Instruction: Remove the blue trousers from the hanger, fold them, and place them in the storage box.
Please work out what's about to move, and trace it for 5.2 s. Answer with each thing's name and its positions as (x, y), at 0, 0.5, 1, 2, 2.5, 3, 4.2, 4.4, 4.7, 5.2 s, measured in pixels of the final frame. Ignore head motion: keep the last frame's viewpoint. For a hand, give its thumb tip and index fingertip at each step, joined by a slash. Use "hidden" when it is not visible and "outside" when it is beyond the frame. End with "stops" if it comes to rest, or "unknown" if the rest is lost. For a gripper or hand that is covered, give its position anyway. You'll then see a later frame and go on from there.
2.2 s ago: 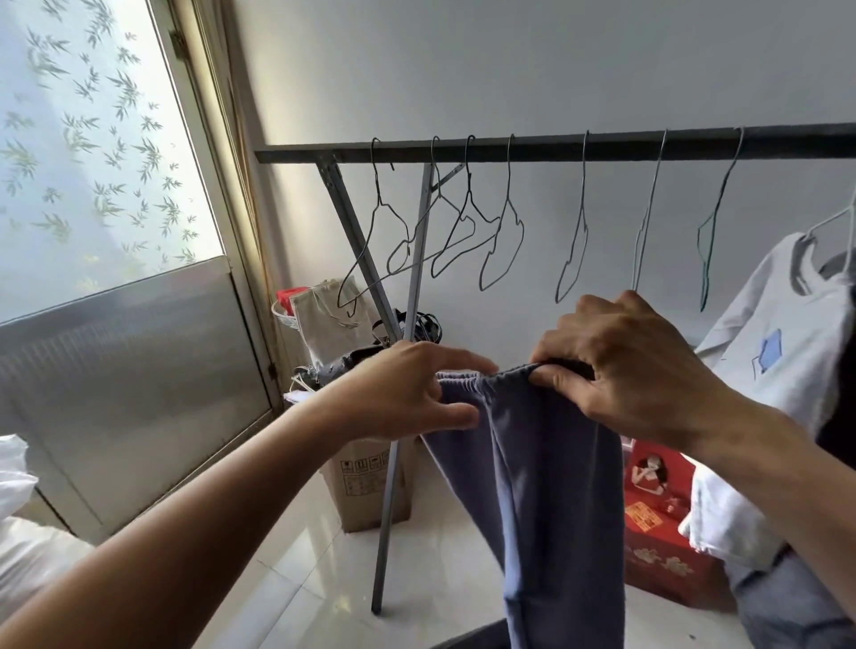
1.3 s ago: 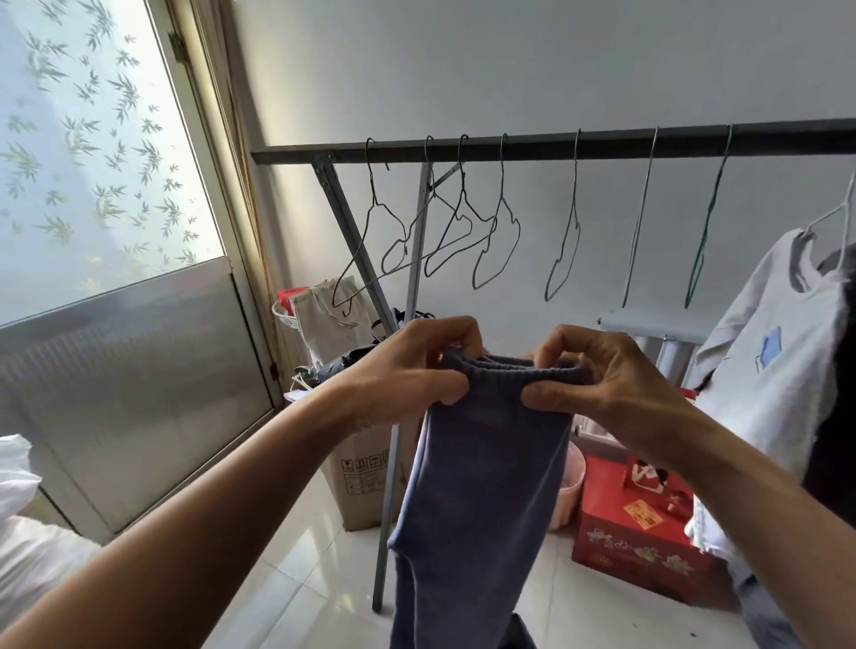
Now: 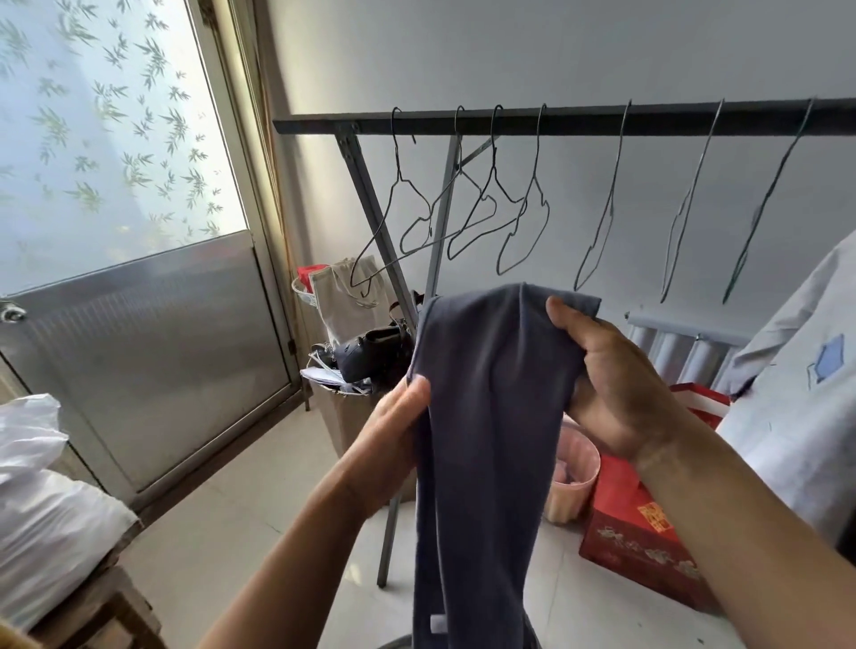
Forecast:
blue trousers: (492, 428) (492, 375) (493, 448) (481, 436) (480, 419) (457, 475) (445, 444) (451, 429) (447, 410) (465, 448)
left hand: (442, 369)/(464, 364) (413, 324)/(434, 362) (421, 299)/(451, 317) (448, 366)/(451, 308) (443, 344)/(434, 335) (477, 316)/(450, 314) (423, 391)/(422, 401) (426, 375)/(423, 388) (446, 349)/(429, 344) (421, 358)/(433, 362)
right hand: (545, 299)/(519, 304) (567, 277)/(542, 287) (559, 377)/(474, 380) (511, 351)/(527, 296) (524, 321)/(528, 307) (469, 369)/(468, 373) (502, 366)/(514, 338) (510, 363)/(493, 345) (480, 398)/(495, 361) (504, 375)/(495, 381)

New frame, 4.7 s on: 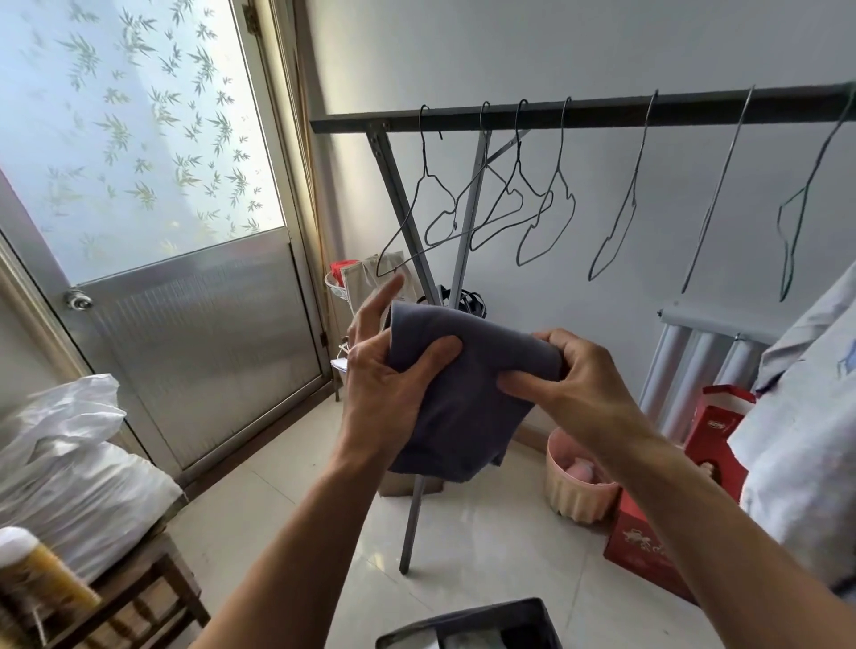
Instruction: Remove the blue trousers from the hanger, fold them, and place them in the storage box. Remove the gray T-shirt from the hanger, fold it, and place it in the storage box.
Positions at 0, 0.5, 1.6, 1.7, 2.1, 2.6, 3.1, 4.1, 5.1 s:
blue trousers: (465, 395) (482, 433) (469, 532) (474, 559) outside outside outside outside hidden
left hand: (460, 329)/(445, 325) (439, 339)/(450, 345) (449, 536)/(446, 508) (447, 563)/(448, 536) outside/(456, 641) outside outside/(469, 645) (493, 490)/(506, 484) (750, 393)/(777, 389)
right hand: (493, 378)/(508, 344) (517, 358)/(509, 364) (482, 524)/(492, 515) (486, 555)/(494, 542) (498, 646)/(504, 648) outside outside/(474, 645) (524, 503)/(508, 497) outside

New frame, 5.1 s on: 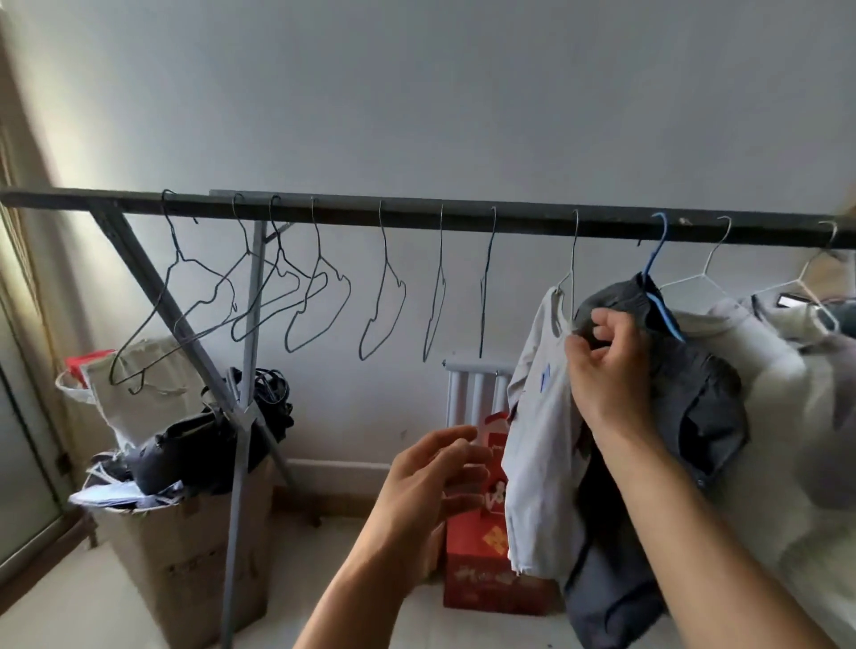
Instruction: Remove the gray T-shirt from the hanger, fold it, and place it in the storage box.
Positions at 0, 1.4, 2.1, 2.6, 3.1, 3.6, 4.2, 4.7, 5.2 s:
gray long-sleeved T-shirt with patches: (542, 435) (578, 485) (557, 566) (516, 545) (457, 560) (412, 550) (375, 553) (328, 559) (346, 550)
light gray wire hanger: (570, 284) (572, 327) (577, 384) (533, 395) (482, 382) (464, 389) (409, 362) (558, 375) (584, 269)
left hand: (467, 443)/(483, 435) (452, 400)/(467, 388) (438, 417)/(448, 437) (448, 373)/(445, 389) (401, 372)/(394, 383) (391, 375)/(376, 376) (320, 360)/(312, 365) (332, 408)/(331, 422) (378, 403)/(371, 420)
right hand: (571, 338)/(588, 319) (629, 373)/(626, 368) (692, 420)/(663, 404) (628, 438)/(613, 421) (591, 406)/(589, 413) (532, 419)/(537, 421) (538, 425)/(540, 392) (667, 328)/(681, 347) (632, 262)/(641, 262)

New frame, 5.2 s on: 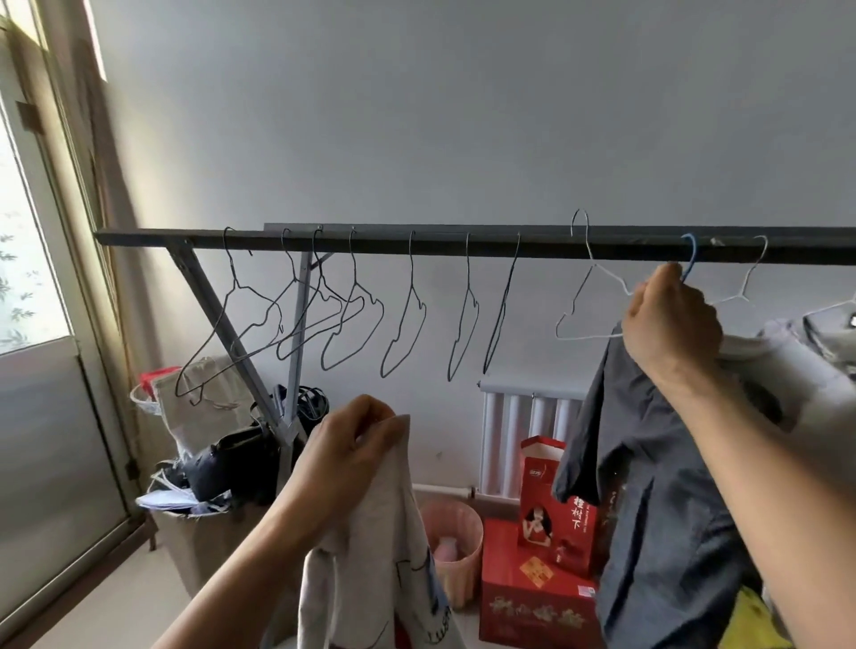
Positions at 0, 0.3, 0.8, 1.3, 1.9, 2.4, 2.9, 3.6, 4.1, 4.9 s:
gray long-sleeved T-shirt with patches: (374, 562) (356, 555) (352, 566) (354, 557) (415, 612) outside outside (445, 642) (399, 644) (399, 564)
light gray wire hanger: (598, 292) (538, 305) (525, 329) stops
left hand: (401, 418)/(394, 433) (385, 417)/(378, 433) (398, 404)/(392, 413) (326, 403)/(317, 408) (314, 431)/(309, 453) (411, 459)/(415, 486) (399, 458)/(451, 483) (423, 564)/(410, 554) (466, 502)/(452, 426) (456, 409)/(444, 429)
right hand: (651, 284)/(661, 284) (562, 332)/(566, 337) (428, 393)/(427, 390) (466, 471)/(467, 480) (489, 434)/(495, 451) (430, 454)/(429, 476) (408, 474)/(415, 482) (463, 478)/(456, 487) (436, 473)/(426, 474) (472, 503)/(474, 495)

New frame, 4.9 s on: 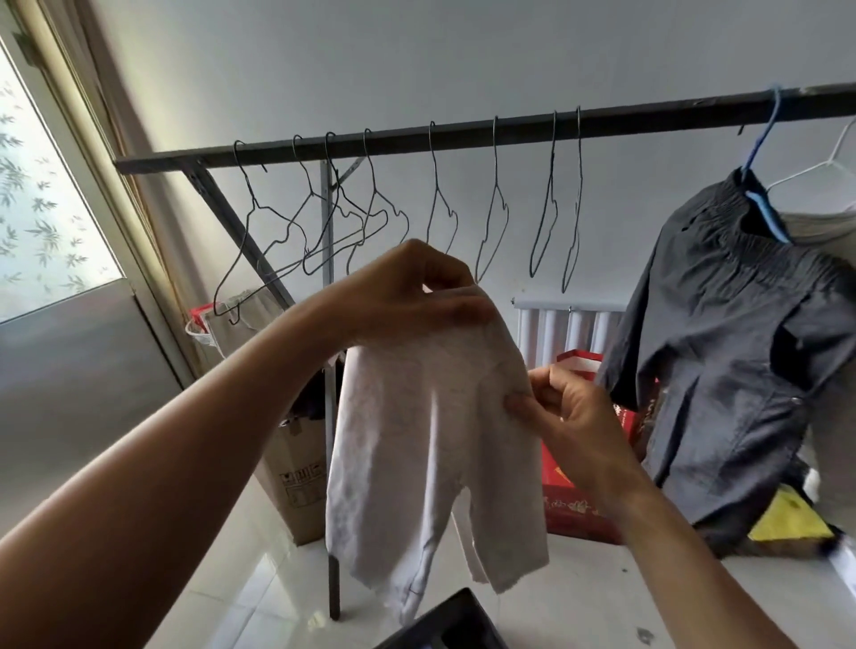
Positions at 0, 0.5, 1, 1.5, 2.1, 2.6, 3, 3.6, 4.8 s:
gray long-sleeved T-shirt with patches: (435, 448) (439, 447) (434, 411) (419, 451) (452, 444) (429, 430) (463, 469) (446, 500) (463, 465)
left hand: (486, 299)/(474, 321) (478, 288)/(471, 304) (441, 269)/(420, 292) (476, 257)/(449, 296) (426, 224)/(442, 259) (440, 237)/(429, 260) (353, 334)/(453, 373) (427, 411)/(417, 361) (416, 390)/(424, 396)
right hand: (505, 394)/(508, 388) (471, 409)/(472, 417) (541, 350)/(543, 340) (511, 345)/(507, 331) (535, 315)/(501, 321) (454, 371)/(439, 365) (479, 354)/(463, 355) (473, 414)/(472, 377) (483, 410)/(461, 401)

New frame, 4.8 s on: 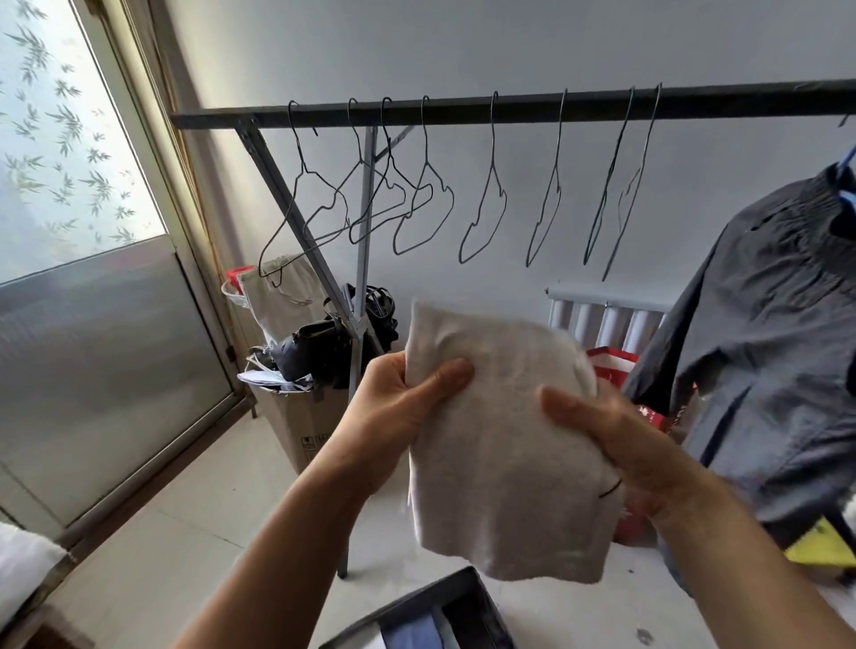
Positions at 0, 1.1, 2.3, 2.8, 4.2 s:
gray long-sleeved T-shirt with patches: (508, 448) (511, 430) (346, 435) (337, 483) (411, 634)
left hand: (465, 368)/(469, 375) (463, 383)/(456, 364) (300, 421)/(316, 433) (316, 453)/(323, 466) outside
right hand: (541, 395)/(511, 384) (561, 338)/(527, 361) (363, 423)/(360, 418) (342, 461)/(343, 469) (430, 641)/(429, 629)

